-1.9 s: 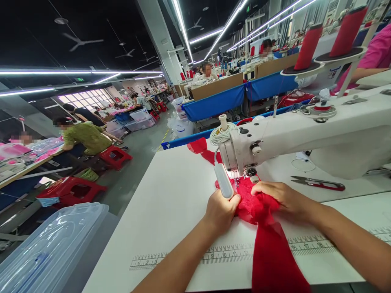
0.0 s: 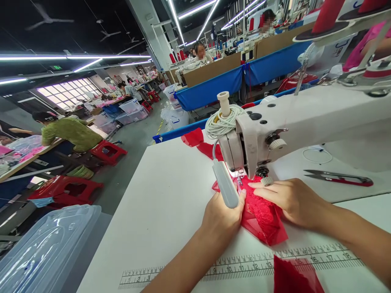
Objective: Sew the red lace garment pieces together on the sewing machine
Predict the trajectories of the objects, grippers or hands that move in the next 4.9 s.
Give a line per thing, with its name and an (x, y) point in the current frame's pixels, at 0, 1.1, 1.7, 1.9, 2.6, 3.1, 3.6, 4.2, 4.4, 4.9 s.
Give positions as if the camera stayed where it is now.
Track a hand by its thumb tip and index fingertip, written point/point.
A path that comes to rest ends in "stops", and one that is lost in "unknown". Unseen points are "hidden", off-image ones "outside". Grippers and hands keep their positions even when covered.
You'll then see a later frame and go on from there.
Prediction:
red lace garment piece: (260, 212) (262, 212) (261, 213) (261, 212) (257, 210) (252, 190) (254, 190) stops
red mesh fabric panel: (294, 278) (294, 278) (294, 278) (294, 278) (294, 278) (294, 278) (294, 278) (278, 275) stops
left hand: (237, 200)/(243, 195) (237, 208)/(243, 211) (281, 255)/(249, 201) (280, 252)/(248, 200) (231, 207)/(244, 201) (235, 190)/(237, 195) (240, 195)/(241, 195) (232, 194)/(225, 198) (238, 203)/(232, 200) (239, 195)/(234, 200)
right hand: (271, 196)/(263, 204) (267, 196)/(265, 206) (266, 193)/(267, 205) (267, 193)/(267, 206) (262, 198)/(253, 205) (254, 190)/(267, 198) (256, 191)/(268, 200) (262, 193)/(266, 205) stops

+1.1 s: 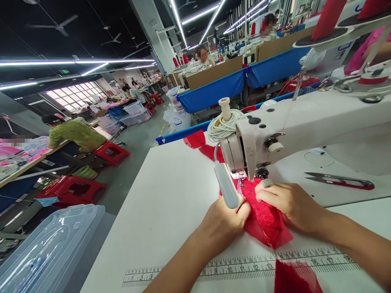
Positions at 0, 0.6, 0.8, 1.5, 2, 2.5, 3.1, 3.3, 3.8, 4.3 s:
red lace garment piece: (263, 213) (262, 214) (262, 213) (257, 212) (253, 192) (255, 191) stops
red mesh fabric panel: (295, 279) (295, 279) (295, 279) (295, 279) (295, 279) (295, 279) (278, 274) (277, 273) stops
left hand: (238, 209)/(244, 212) (281, 255)/(250, 202) (280, 252)/(249, 201) (232, 208)/(245, 202) (236, 191)/(238, 196) (241, 196)/(242, 197) (233, 196)/(226, 199) (239, 204)/(233, 202) (240, 196)/(235, 201) (248, 203)/(238, 203)
right hand: (268, 197)/(266, 208) (266, 195)/(268, 207) (268, 195)/(268, 207) (263, 199)/(254, 206) (255, 191)/(267, 199) (256, 192)/(268, 201) (262, 194)/(267, 206) stops

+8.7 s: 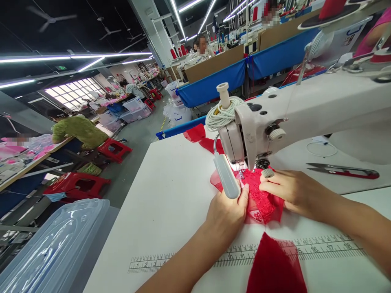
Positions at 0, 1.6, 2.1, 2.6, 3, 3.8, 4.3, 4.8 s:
red lace garment piece: (258, 198) (258, 195) (260, 195) (260, 194) (258, 196) (253, 183) (248, 183) (251, 185)
red mesh fabric panel: (275, 267) (275, 267) (275, 267) (275, 267) (275, 267) (275, 267) (266, 256) (274, 258)
left hand: (234, 197)/(245, 186) (231, 194)/(242, 185) (229, 194)/(241, 186) (246, 208)/(245, 191) (242, 210)/(246, 210) (245, 181)/(237, 192) (247, 195)/(238, 196) (240, 191)/(245, 195)

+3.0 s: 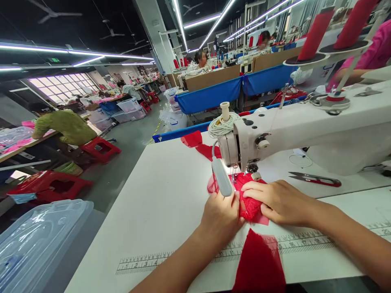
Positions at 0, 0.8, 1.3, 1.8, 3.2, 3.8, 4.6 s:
red lace garment piece: (247, 198) (243, 186) (239, 186) (242, 187) (245, 193) (245, 193) (243, 190)
red mesh fabric panel: (259, 265) (259, 265) (251, 248) (256, 250) stops
left hand: (233, 210)/(236, 211) (237, 184)/(229, 193) (238, 196)/(231, 197) (232, 192)/(236, 197) (261, 231)/(243, 201) (259, 224)/(241, 196) (259, 224)/(240, 193)
right hand: (265, 202)/(252, 204) (244, 191)/(243, 189) (248, 187)/(253, 197) (259, 188)/(253, 190) (267, 194)/(260, 203) (268, 191)/(258, 201) (258, 186)/(256, 198)

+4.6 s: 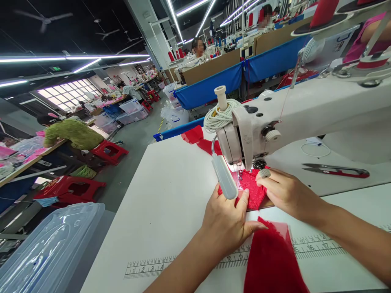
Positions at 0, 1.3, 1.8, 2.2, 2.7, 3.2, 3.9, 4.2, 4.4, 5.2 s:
red lace garment piece: (250, 188) (247, 183) (247, 182) (246, 180) (245, 178) (245, 180) (246, 182) (246, 181) (245, 181) (245, 178)
red mesh fabric panel: (272, 259) (272, 259) (272, 259) (272, 259) (260, 253) (263, 253) (263, 253) (263, 253) (263, 253) (263, 248)
left hand: (270, 229)/(247, 191) (237, 196)/(235, 206) (237, 191)/(244, 186) (240, 191)/(245, 190) (245, 188)/(245, 194) (233, 195)/(239, 195) (235, 194)/(244, 195) (264, 215)/(250, 200) (272, 223)/(250, 199) (267, 216)/(243, 185)
right hand: (267, 183)/(265, 196) (264, 184)/(254, 182) (259, 191)/(248, 190) (268, 179)/(257, 184) (257, 185)/(250, 184) (256, 192)/(249, 196) (257, 194)/(254, 200) (261, 191)/(260, 201) (259, 193)/(256, 199) (261, 184)/(257, 193)

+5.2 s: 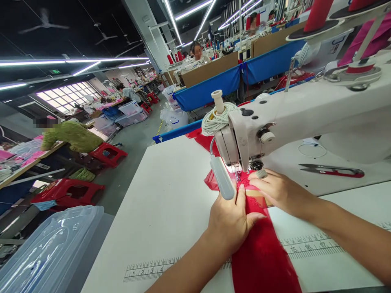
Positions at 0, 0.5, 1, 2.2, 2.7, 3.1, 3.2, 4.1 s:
red lace garment piece: (243, 179) (241, 178) (241, 177) (237, 176) (210, 165) (208, 164) (208, 163) (205, 160)
red mesh fabric panel: (261, 248) (261, 247) (261, 244) (261, 240) (249, 229) stops
left hand: (265, 217)/(242, 186) (269, 216)/(244, 187) (265, 213)/(241, 183) (261, 214)/(243, 187) (226, 186)/(229, 173) unknown
right hand: (259, 185)/(255, 194) (258, 183)/(257, 195) (264, 182)/(259, 193) (263, 188)/(247, 189) (264, 176)/(252, 181) (264, 174)/(250, 173) (264, 174)/(249, 173) unknown

